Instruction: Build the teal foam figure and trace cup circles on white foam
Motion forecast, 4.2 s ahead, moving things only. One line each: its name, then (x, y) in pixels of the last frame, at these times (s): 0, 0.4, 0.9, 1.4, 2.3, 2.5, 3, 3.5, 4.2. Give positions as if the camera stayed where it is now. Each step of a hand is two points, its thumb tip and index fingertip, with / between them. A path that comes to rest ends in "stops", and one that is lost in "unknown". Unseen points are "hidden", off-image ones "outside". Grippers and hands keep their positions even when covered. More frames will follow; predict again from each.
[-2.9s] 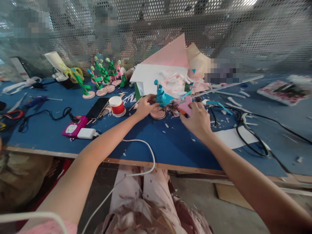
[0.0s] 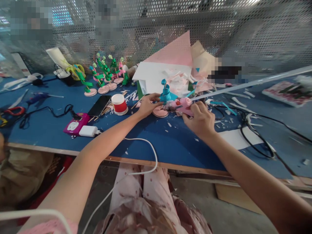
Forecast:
pink hot glue gun: (182, 105) (179, 106) (182, 104) (189, 101) (190, 101) (192, 100) (187, 102) (183, 104) (183, 105)
right hand: (182, 111)/(186, 110) (184, 113)/(183, 114) (185, 111)/(186, 108) (184, 108)/(190, 104) (181, 108)/(189, 103) (184, 107)/(193, 102) (182, 109)/(187, 105) (183, 110)/(185, 110) (179, 111)/(184, 110)

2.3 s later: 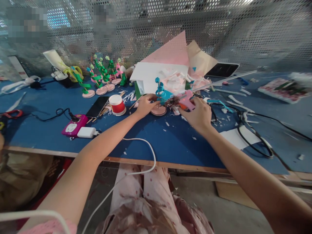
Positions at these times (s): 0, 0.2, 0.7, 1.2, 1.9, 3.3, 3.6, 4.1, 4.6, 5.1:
pink hot glue gun: (186, 100) (188, 99) (183, 101) (179, 103) (179, 104) (200, 94) (214, 94) (220, 98) (225, 103) (225, 103)
right hand: (179, 107)/(187, 102) (182, 106)/(190, 101) (180, 108)/(185, 104) (180, 109)/(182, 109) (176, 110)/(181, 109) (190, 103)/(197, 98) (204, 99)/(210, 99) (206, 101)/(218, 95) (204, 98)/(220, 91) (177, 99)/(179, 97)

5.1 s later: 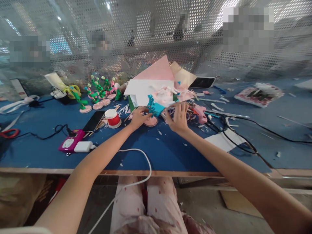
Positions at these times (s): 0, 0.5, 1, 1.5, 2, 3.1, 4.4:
left hand: (152, 113)/(149, 113) (153, 113)/(150, 113) (152, 114)/(151, 114) (153, 115)/(150, 107) (154, 113)/(146, 98) (151, 112)/(150, 104) (151, 112)/(150, 105)
right hand: (166, 110)/(168, 108) (162, 109)/(162, 104) (154, 111)/(155, 104) (155, 110)/(155, 105) (155, 111)/(153, 106) (156, 111)/(152, 108) (160, 107)/(157, 109)

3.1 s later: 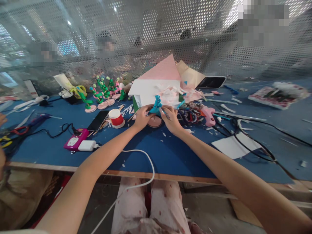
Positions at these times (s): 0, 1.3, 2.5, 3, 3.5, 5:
teal foam flower figure on pink round base: (156, 110) (155, 110) (147, 102) (146, 102) (145, 104) (145, 104)
left hand: (155, 113)/(154, 105) (155, 113)/(155, 106) (150, 104)/(143, 95) (147, 105)/(143, 99) (147, 106)/(145, 102) (148, 107)/(142, 100)

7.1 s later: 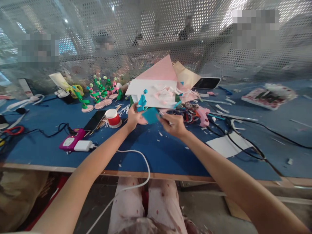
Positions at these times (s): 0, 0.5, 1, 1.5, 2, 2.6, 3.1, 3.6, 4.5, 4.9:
small teal foam sheet piece: (151, 116) (154, 113) (169, 103) (149, 120) (142, 132) (174, 103) (152, 118) (141, 133) (146, 125) (144, 130)
right hand: (162, 115)/(166, 121) (161, 116)/(165, 123) (164, 113)/(166, 120) (158, 122)/(162, 127) (155, 126)/(162, 130) (165, 113)/(168, 120) (158, 121)/(163, 126) (153, 129)/(159, 131) (155, 125)/(161, 129) (153, 127)/(159, 130)

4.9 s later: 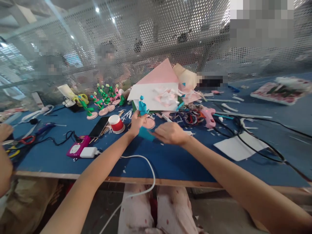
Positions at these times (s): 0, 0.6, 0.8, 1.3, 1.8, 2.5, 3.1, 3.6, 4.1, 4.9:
small teal foam sheet piece: (146, 135) (171, 106) (140, 141) (146, 133) (161, 117) (146, 137) (161, 117) (150, 135) (170, 111) (184, 104)
right hand: (154, 132)/(161, 134) (165, 116)/(170, 122) (149, 138)/(158, 140) (156, 129)/(163, 131) (162, 120)/(167, 126) (154, 133)/(161, 135) (165, 119)/(170, 125) (159, 126)/(166, 129) (165, 116)/(169, 121) (171, 111)/(174, 118)

